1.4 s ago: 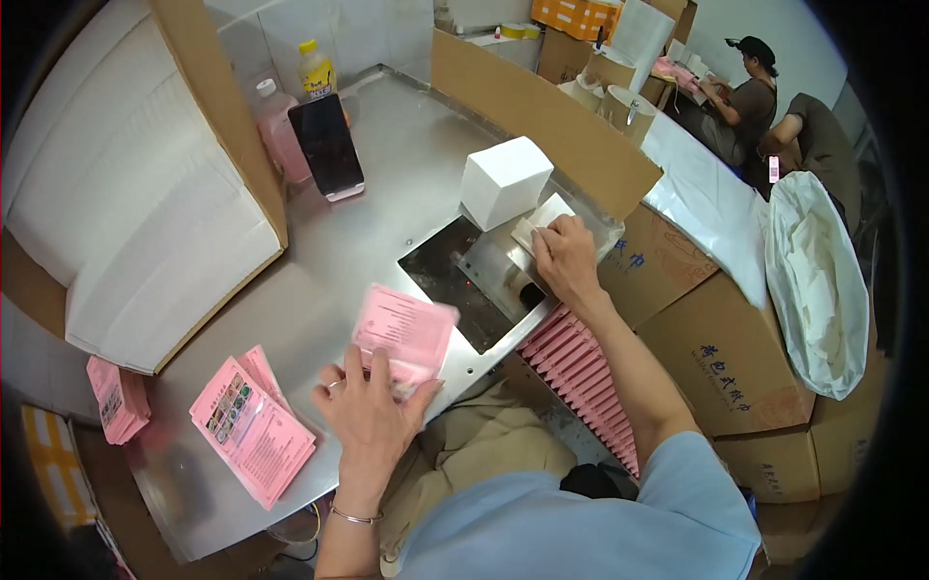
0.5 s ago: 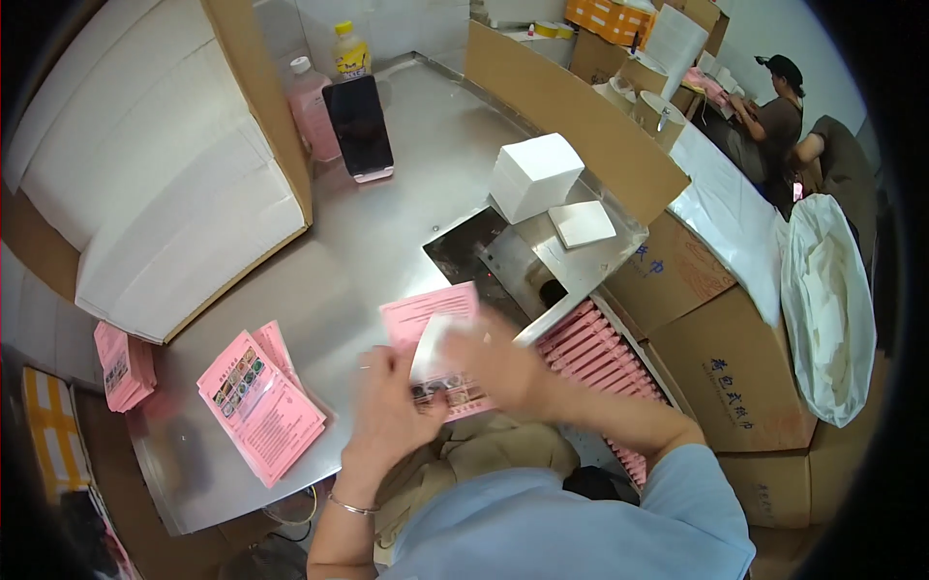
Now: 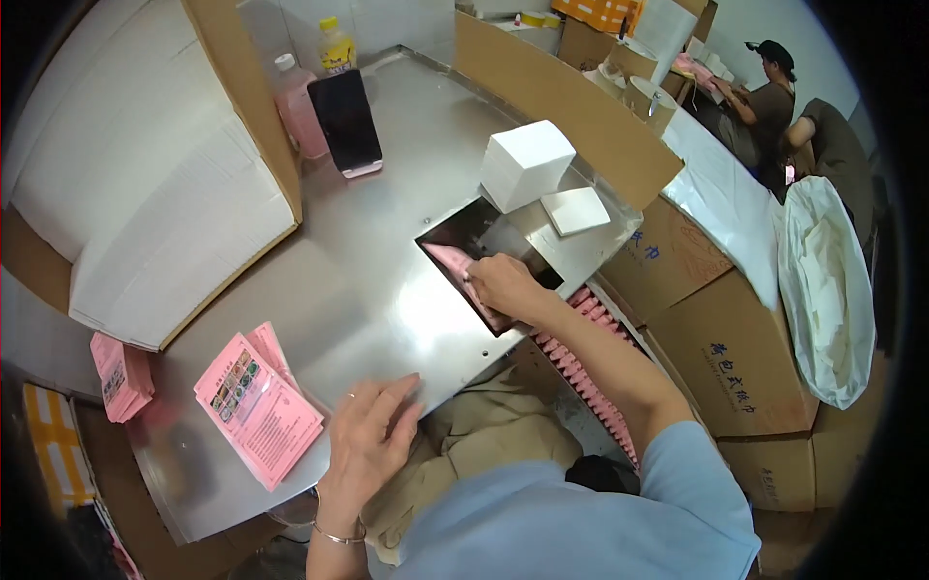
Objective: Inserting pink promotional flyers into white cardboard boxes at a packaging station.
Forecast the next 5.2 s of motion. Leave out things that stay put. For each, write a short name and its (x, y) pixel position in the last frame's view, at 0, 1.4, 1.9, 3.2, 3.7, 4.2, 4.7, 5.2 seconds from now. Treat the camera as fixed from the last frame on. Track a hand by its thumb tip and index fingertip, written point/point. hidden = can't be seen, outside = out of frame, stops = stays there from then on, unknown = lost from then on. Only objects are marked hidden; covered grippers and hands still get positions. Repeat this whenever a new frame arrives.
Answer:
pink printed sleeve: (258, 410) (388, 345) (421, 314) (452, 290) (517, 266) hidden hidden hidden
pink printed sleeve: hidden (263, 405) (263, 405) (263, 405) (265, 401) (392, 346) (412, 330) (410, 338)
small bunch of white tissues: hidden hidden hidden hidden (519, 169) (547, 179) (429, 357) (387, 339)
left hand: (405, 417)/(393, 375) (397, 368)/(390, 362) (452, 381)/(403, 319) (428, 380)/(406, 322) (261, 423)/(251, 411) (395, 368)/(389, 347) (445, 386)/(411, 329) (435, 353)/(398, 324)
right hand: (474, 286)/(475, 281) (523, 172)/(524, 162) (432, 341)/(420, 319) (446, 299)/(447, 284) (512, 198)/(518, 162) (540, 199)/(539, 190) (456, 391)/(434, 368) (530, 205)/(535, 192)

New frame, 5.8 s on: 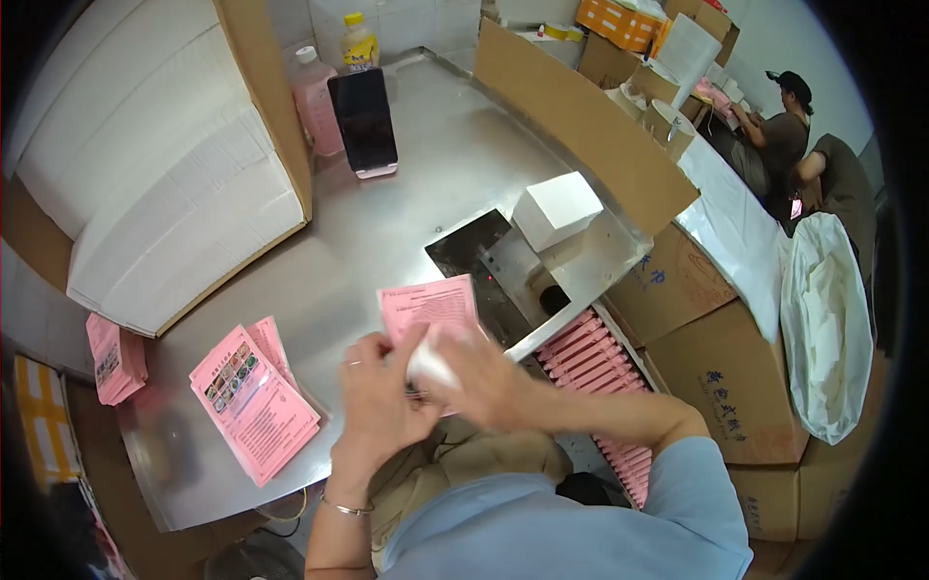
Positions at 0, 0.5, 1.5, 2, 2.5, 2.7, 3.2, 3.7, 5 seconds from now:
pink printed sleeve: (255, 403) (250, 395) (425, 332) (413, 339) (425, 334) (425, 337) (418, 292) (521, 278) hidden
pink printed sleeve: hidden hidden (254, 406) (254, 406) (254, 406) (254, 406) (254, 406) (255, 397) (417, 334)
small bunch of white tissues: hidden (555, 198) (422, 376) (401, 348) hidden hidden hidden hidden hidden
left hand: (427, 387)/(412, 321) (287, 422)/(279, 408) (432, 394)/(417, 347) (427, 364)/(395, 330) (449, 371)/(414, 344) (442, 368)/(417, 343) (426, 374)/(416, 314) (254, 428)/(243, 413) (441, 368)/(406, 334)
right hand: (444, 392)/(428, 374) (507, 262)/(506, 250) (464, 366)/(442, 341) (528, 229)/(538, 212) (539, 219)/(546, 208) (550, 221)/(546, 198) (432, 320)/(426, 297) (539, 218)/(549, 213) (541, 219)/(545, 219)

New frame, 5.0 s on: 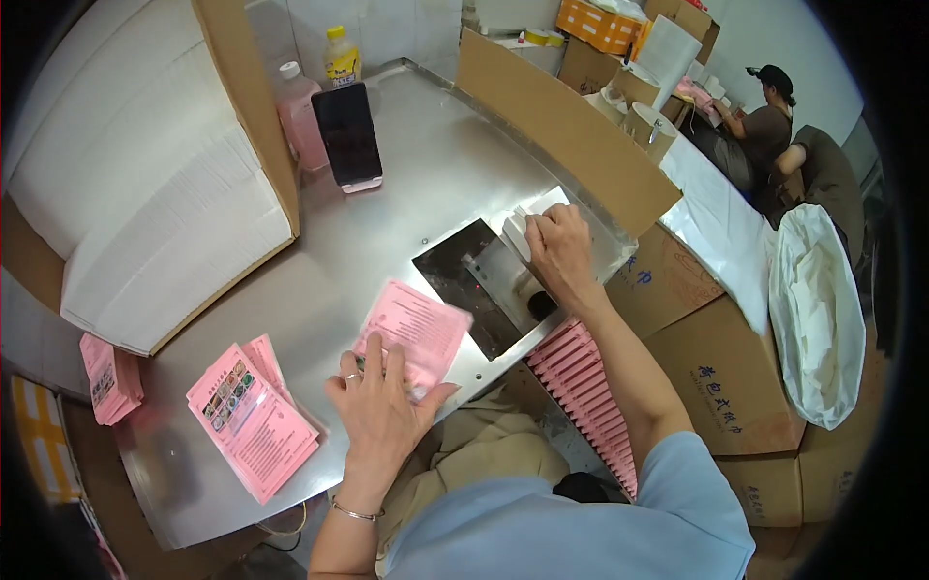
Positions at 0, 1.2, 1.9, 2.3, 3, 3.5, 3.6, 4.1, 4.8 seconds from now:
pink printed sleeve: (253, 422) (254, 391) (420, 335) (402, 358) (416, 349) (499, 285) (499, 285) (499, 285) hidden
pink printed sleeve: hidden hidden (252, 423) (252, 423) (252, 423) (249, 413) (249, 412) (425, 359) (384, 348)
small bunch of white tissues: hidden hidden hidden hidden (547, 236) (535, 232) (541, 231) (553, 217) (362, 343)
left hand: (432, 378)/(396, 345) (269, 419)/(262, 411) (441, 396)/(403, 337) (437, 379)/(403, 342) (431, 405)/(418, 339) (263, 440)/(246, 421) (247, 446)/(237, 432) (431, 389)/(426, 384) (418, 389)/(381, 353)
right hand: (525, 227)/(529, 227) (505, 239)/(510, 239) (425, 362)/(415, 339) (527, 240)/(533, 233) (425, 375)/(417, 357) (509, 263)/(518, 249) (529, 251)/(538, 241) (544, 246)/(540, 222) (484, 267)/(493, 262)

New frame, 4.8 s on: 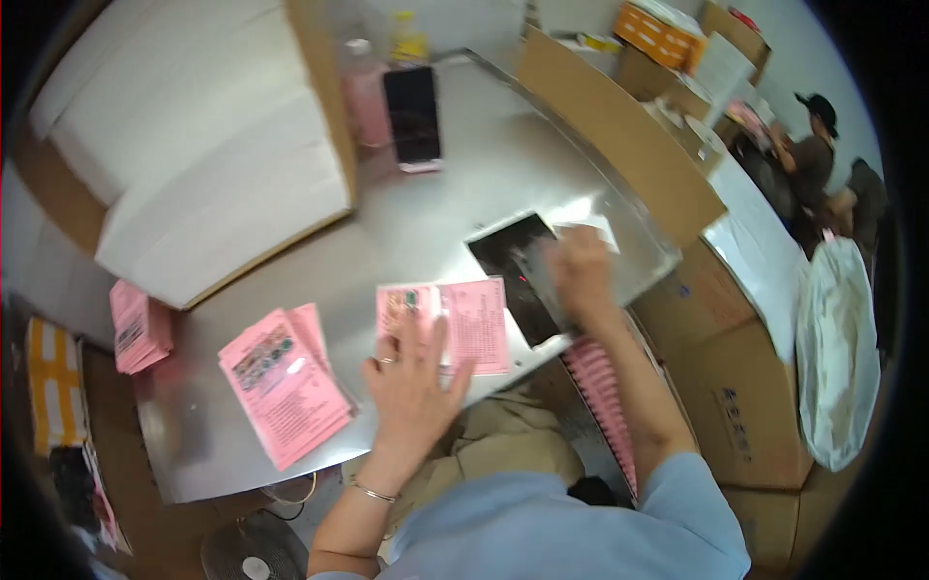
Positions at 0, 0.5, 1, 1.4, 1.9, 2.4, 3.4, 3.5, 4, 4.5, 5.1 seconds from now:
pink printed sleeve: (441, 328) (443, 360) stops
long row of white tissues: hidden (226, 186) (226, 176) (216, 176) (218, 177) (379, 208) (369, 248) (362, 250) (337, 260) (342, 259) hidden
stack of white tissues: hidden hidden hidden hidden hidden hidden hidden hidden (556, 149) (582, 170) (582, 170)
left hand: (468, 371)/(439, 331) (327, 373)/(302, 321) (175, 258)/(144, 259) (167, 246)/(133, 244) (192, 234)/(147, 217) (347, 298)/(287, 259) (478, 267)/(489, 210) (470, 269)/(474, 209) (444, 294)/(438, 237) (287, 269)/(254, 268) (372, 277)/(324, 237)
right hand: (545, 266)/(554, 262) (487, 212)/(485, 166) (345, 141)/(367, 102) (303, 151)/(327, 107) (290, 162)/(304, 119) (491, 209)/(513, 168) (561, 227)/(548, 187) (495, 249)/(488, 201) (549, 211)/(538, 183) (403, 286)/(393, 213) (490, 219)/(491, 184)

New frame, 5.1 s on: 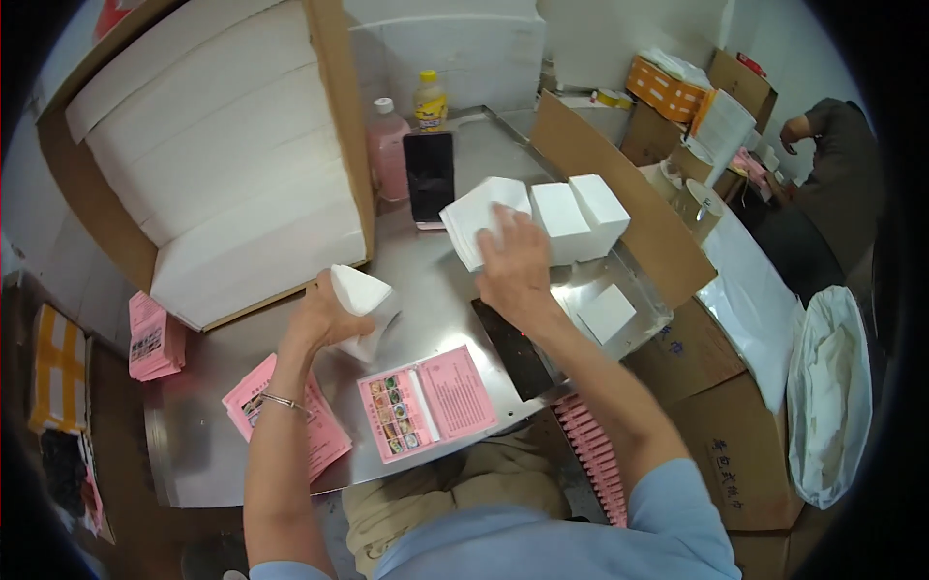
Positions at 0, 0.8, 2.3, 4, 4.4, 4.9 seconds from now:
pink printed sleeve: (428, 403) (428, 403) (424, 374) (451, 375) (500, 343) (552, 336)
pink printed sleeve: (290, 418) (290, 418) (290, 418) (290, 418) (290, 418) (301, 399)
small bunch of white tissues: hidden hidden (615, 228) (437, 409) hidden hidden
small bunch of white tissues: hidden hidden hidden hidden (623, 242) (591, 262)
stack of white tissues: (599, 215) (631, 247) (602, 254) (610, 257) (610, 257) (582, 277)
stack of white tissues: (483, 217) (560, 201) stops
stack of white tissues: (363, 307) (512, 194) (545, 164) stops
left hand: (369, 320)/(324, 277) (486, 194)/(485, 199) (445, 400)/(410, 379) (450, 429)/(433, 380) (420, 434)/(420, 393) (299, 412)/(282, 389)
right hand: (483, 271)/(485, 238) (644, 277)/(627, 262) (597, 249)/(605, 251) (451, 424)/(423, 398) (500, 345)/(498, 335) (580, 277)/(597, 258)

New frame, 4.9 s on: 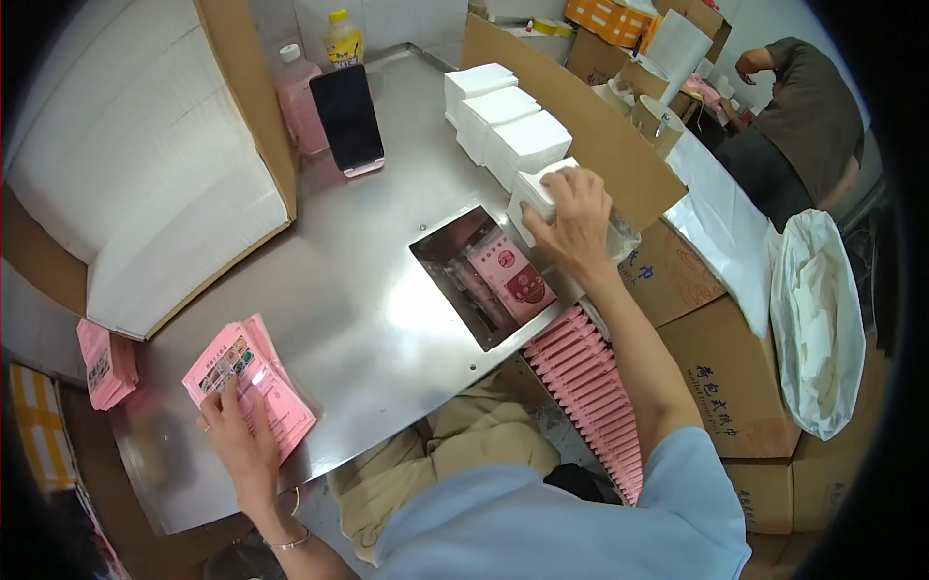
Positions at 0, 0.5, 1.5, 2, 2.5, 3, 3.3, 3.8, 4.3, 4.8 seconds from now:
pink printed sleeve: (248, 391) (380, 355) (411, 325) (428, 332) (409, 292) (511, 278) (511, 278) hidden hidden hidden
pink printed sleeve: hidden (252, 397) (252, 397) (252, 397) (252, 397) (250, 392) (367, 350) (416, 350) (381, 354) (403, 339)
small bunch of white tissues: hidden hidden hidden hidden hidden (567, 187) (559, 185) (563, 184) (384, 324) hidden
left hand: (252, 406)/(230, 385) (383, 381)/(383, 372) (436, 363)/(403, 331) (438, 366)/(415, 340) (399, 385)/(376, 324) (250, 424)/(242, 408) (364, 381)/(355, 373) (432, 373)/(422, 361) (420, 367)/(380, 316) (436, 373)/(385, 342)
right hand: (533, 206)/(550, 183) (554, 198)/(554, 193) (543, 209)/(550, 207) (559, 216)/(557, 186) (406, 311)/(403, 292) (547, 212)/(555, 202) (548, 207)/(552, 202) (555, 223)/(549, 194) (420, 351)/(409, 335) (551, 209)/(552, 208)

